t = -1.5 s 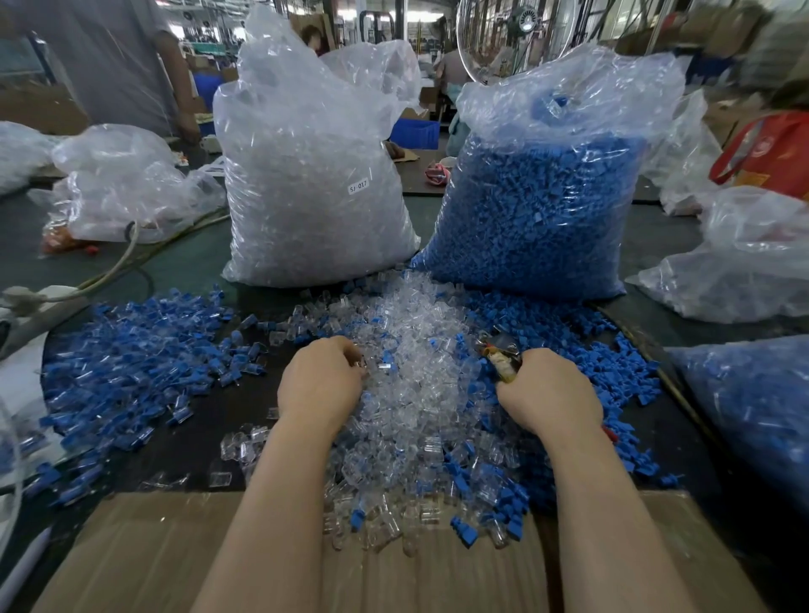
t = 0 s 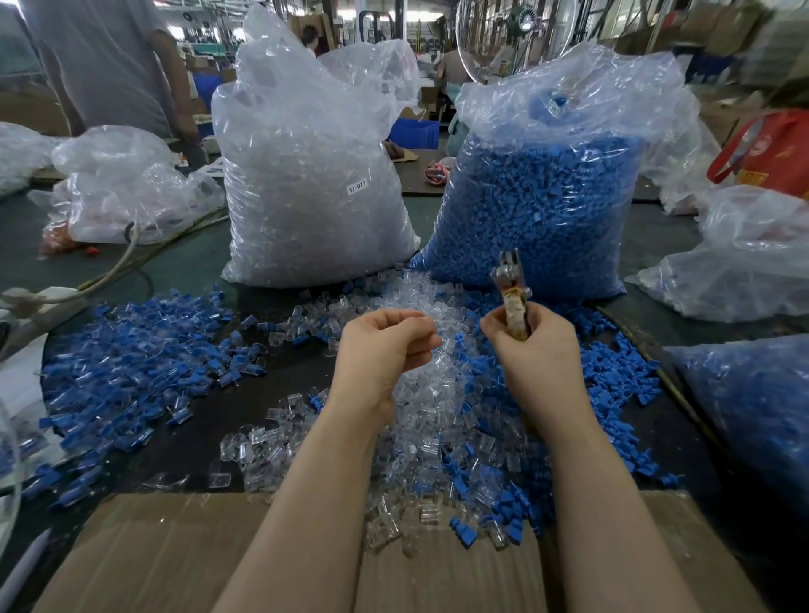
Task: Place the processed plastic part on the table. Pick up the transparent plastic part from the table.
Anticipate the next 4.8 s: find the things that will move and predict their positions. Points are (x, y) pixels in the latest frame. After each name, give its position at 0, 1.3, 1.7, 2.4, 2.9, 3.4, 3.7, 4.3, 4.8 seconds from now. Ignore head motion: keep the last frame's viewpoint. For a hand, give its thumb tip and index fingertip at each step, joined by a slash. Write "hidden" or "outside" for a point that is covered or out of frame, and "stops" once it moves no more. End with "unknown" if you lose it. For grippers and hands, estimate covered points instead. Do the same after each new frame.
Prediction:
metal pliers with taped red handles: (512, 293) (485, 282) (472, 312) (453, 323) (453, 325) (513, 329) (516, 335) (515, 346) (501, 361)
small clear plastic part with blue insert: (426, 321) (447, 303) (424, 298) (426, 303) (426, 307) hidden hidden hidden hidden
left hand: (430, 324)/(427, 321) (449, 310)/(445, 309) (423, 303)/(421, 303) (419, 305)/(417, 303) (418, 307)/(418, 307) (224, 349)/(226, 339) (191, 369)/(197, 352) (350, 370)/(363, 351) (355, 372)/(356, 365)
right hand: (482, 316)/(487, 324) (459, 310)/(454, 313) (456, 350)/(451, 343) (450, 361)/(441, 355) (453, 363)/(447, 359) (501, 349)/(517, 355) (506, 356)/(524, 363) (523, 378)/(532, 382) (511, 389)/(524, 388)

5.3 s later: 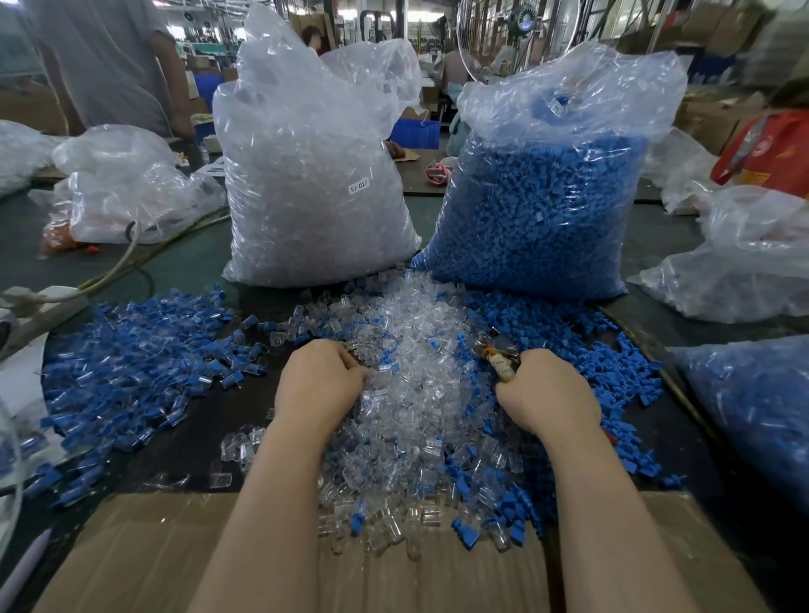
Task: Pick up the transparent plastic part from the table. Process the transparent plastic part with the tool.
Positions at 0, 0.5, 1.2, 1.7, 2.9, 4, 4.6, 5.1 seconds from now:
metal pliers with taped red handles: (498, 360) (509, 329) (495, 292) (478, 289) (462, 318) (462, 321) (507, 331) (514, 349)
small clear plastic part with blue insert: hidden (388, 333) (447, 327) (449, 321) (427, 297) (401, 294) hidden hidden
left hand: (363, 365)/(363, 373) (391, 334)/(386, 330) (444, 333)/(442, 326) (440, 326)/(446, 317) (421, 302)/(421, 297) (395, 300)/(395, 296) (214, 361)/(218, 344) (351, 357)/(353, 345)
right hand: (503, 382)/(517, 386) (494, 353)/(513, 364) (466, 319)/(466, 322) (453, 321)/(466, 312) (449, 350)/(449, 344) (458, 348)/(458, 349) (501, 354)/(513, 361) (523, 385)/(535, 387)

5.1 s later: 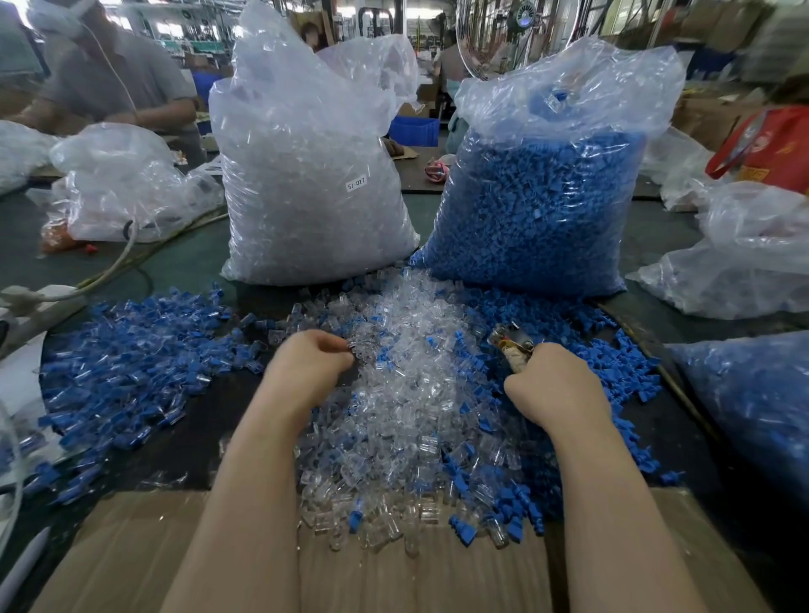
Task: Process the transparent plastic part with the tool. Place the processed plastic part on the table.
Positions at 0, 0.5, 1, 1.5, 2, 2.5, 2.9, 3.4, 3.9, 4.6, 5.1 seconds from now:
metal pliers with taped red handles: (512, 346) (502, 353) (512, 313) (497, 297) (487, 294) (485, 284) (489, 282) (479, 285) (476, 307) (463, 317) (461, 321)
small clear plastic part with blue insert: hidden hidden hidden (412, 331) (435, 320) (446, 309) (452, 306) (450, 302) (432, 296) stops
left hand: (348, 355)/(350, 343) (370, 369)/(375, 366) (398, 344)/(385, 339) (414, 341)/(411, 323) (427, 322)/(425, 314) (433, 313)/(430, 309) (446, 315)/(444, 307) (454, 311)/(446, 306) (428, 302)/(426, 297) stops
right hand: (521, 383)/(532, 385) (509, 382)/(521, 381) (484, 335)/(499, 343) (470, 325)/(474, 320) (460, 324)/(465, 318) (452, 311)/(460, 306) (460, 307)/(465, 308) (462, 315)/(452, 304) (462, 340)/(456, 330) (457, 354)/(446, 345) (461, 353)/(450, 354)

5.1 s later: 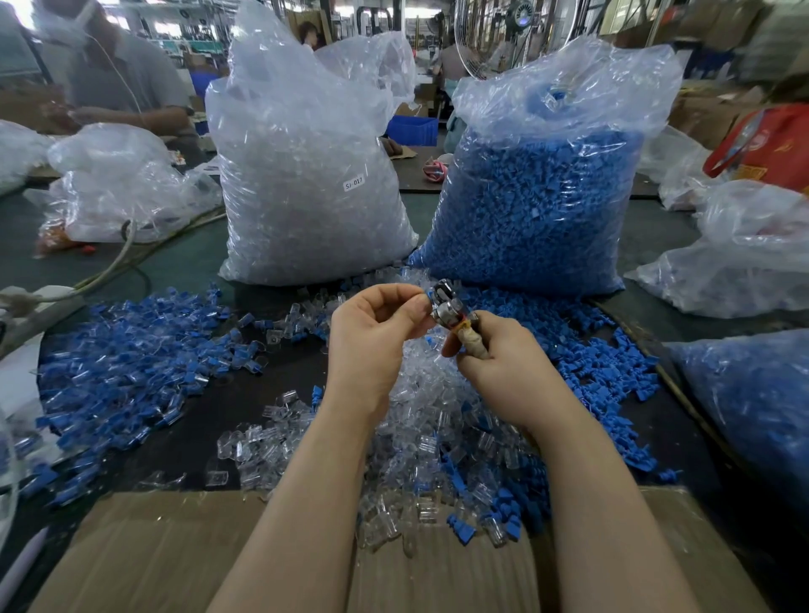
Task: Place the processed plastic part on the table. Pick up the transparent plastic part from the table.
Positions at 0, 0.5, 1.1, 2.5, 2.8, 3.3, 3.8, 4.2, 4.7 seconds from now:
metal pliers with taped red handles: (458, 321) (499, 318) (511, 345) (503, 305) (492, 292) (475, 299) (495, 286) (490, 287) (477, 289)
small clear plastic part with blue insert: (431, 301) (267, 311) hidden hidden hidden hidden hidden hidden hidden
small clear plastic part with blue insert: hidden hidden hidden (405, 317) (450, 316) (451, 321) (450, 314) (451, 306) (441, 302)
left hand: (424, 302)/(425, 296) (274, 317)/(276, 314) (243, 316)/(240, 308) (402, 321)/(404, 317) (443, 320)/(445, 317) (446, 327)/(449, 320) (442, 322)/(438, 314) (448, 316)/(446, 312) (438, 305)/(434, 306)
right hand: (457, 354)/(446, 355) (495, 341)/(503, 351) (516, 378)/(529, 377) (481, 328)/(487, 328) (458, 319)/(464, 321) (456, 324)/(448, 315) (455, 316)/(467, 315) (454, 310)/(461, 308) (454, 315)/(446, 310)

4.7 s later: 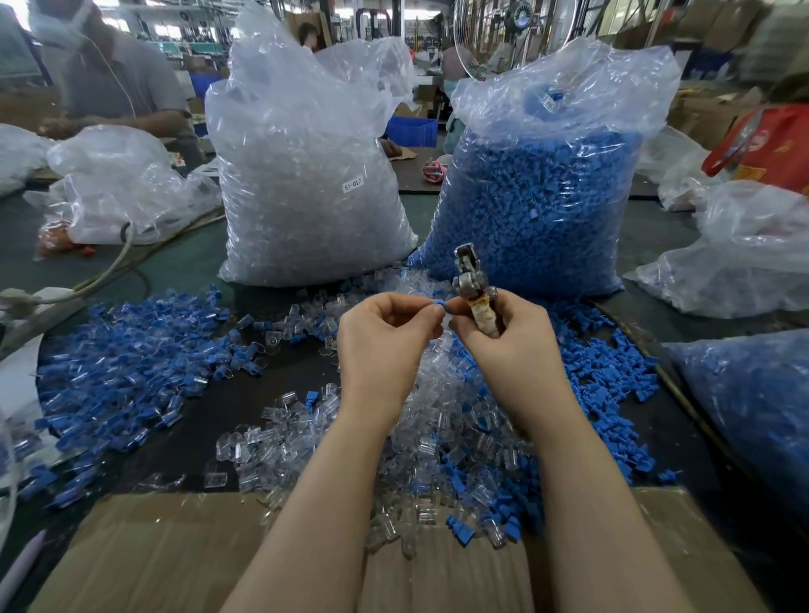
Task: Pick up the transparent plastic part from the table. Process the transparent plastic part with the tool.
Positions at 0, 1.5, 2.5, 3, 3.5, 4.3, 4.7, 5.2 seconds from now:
metal pliers with taped red handles: (477, 291) (455, 322) (507, 339) (493, 361) (499, 345) (499, 289) (487, 287) (477, 287)
small clear plastic part with blue insert: hidden hidden hidden hidden hidden (425, 322) (438, 310) (442, 302)
left hand: (438, 307)/(434, 307) (417, 304)/(417, 302) (302, 327)/(304, 318) (346, 359)/(346, 370) (353, 357)/(355, 354) (430, 323)/(418, 315) (435, 317)/(428, 308) (442, 311)/(436, 304)
right hand: (455, 317)/(446, 311) (452, 348)/(454, 350) (509, 364)/(521, 364) (496, 379)/(512, 383) (504, 367)/(514, 369) (458, 311)/(473, 320) (449, 306)/(455, 310) (448, 306)/(451, 310)

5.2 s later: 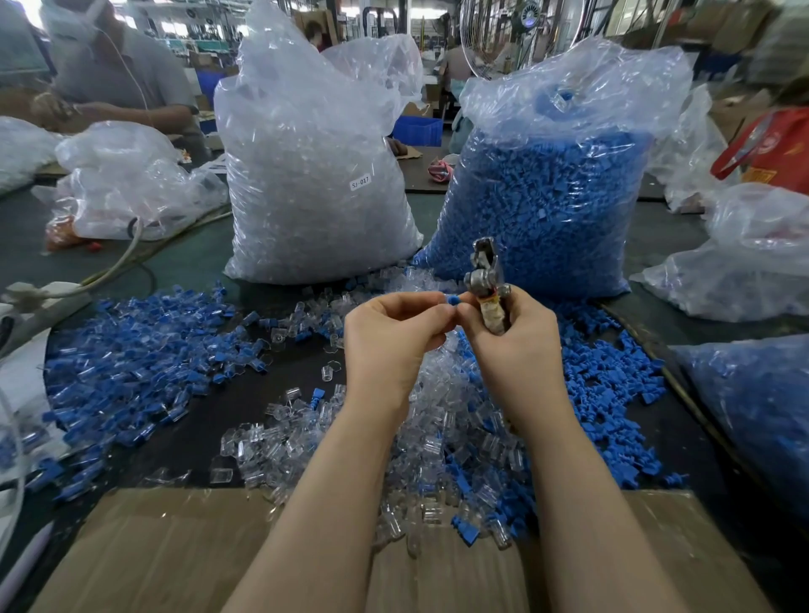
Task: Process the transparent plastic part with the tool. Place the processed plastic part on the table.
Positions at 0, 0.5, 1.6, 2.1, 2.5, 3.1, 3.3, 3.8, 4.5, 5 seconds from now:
metal pliers with taped red handles: (488, 286) (475, 308) (463, 320) (505, 325) (517, 340) (521, 344) (511, 357) (504, 356) (510, 328) (492, 299)
small clear plastic part: hidden hidden hidden hidden hidden hidden hidden hidden (371, 340) (421, 315)
left hand: (453, 308)/(447, 302) (437, 304)/(436, 300) (432, 306)/(435, 301) (257, 323)/(257, 320) (192, 354)/(193, 342) (340, 360)/(329, 368) (339, 363)/(340, 366) (342, 362)/(351, 362) (372, 335)/(368, 340) (427, 323)/(422, 309)
right hand: (459, 304)/(461, 308) (459, 332)/(458, 331) (465, 352)/(457, 352) (503, 345)/(514, 355) (519, 364)/(531, 366) (520, 370)/(540, 371) (516, 381)/(533, 381) (510, 382)/(524, 374) (502, 354)/(519, 349) (463, 325)/(460, 318)

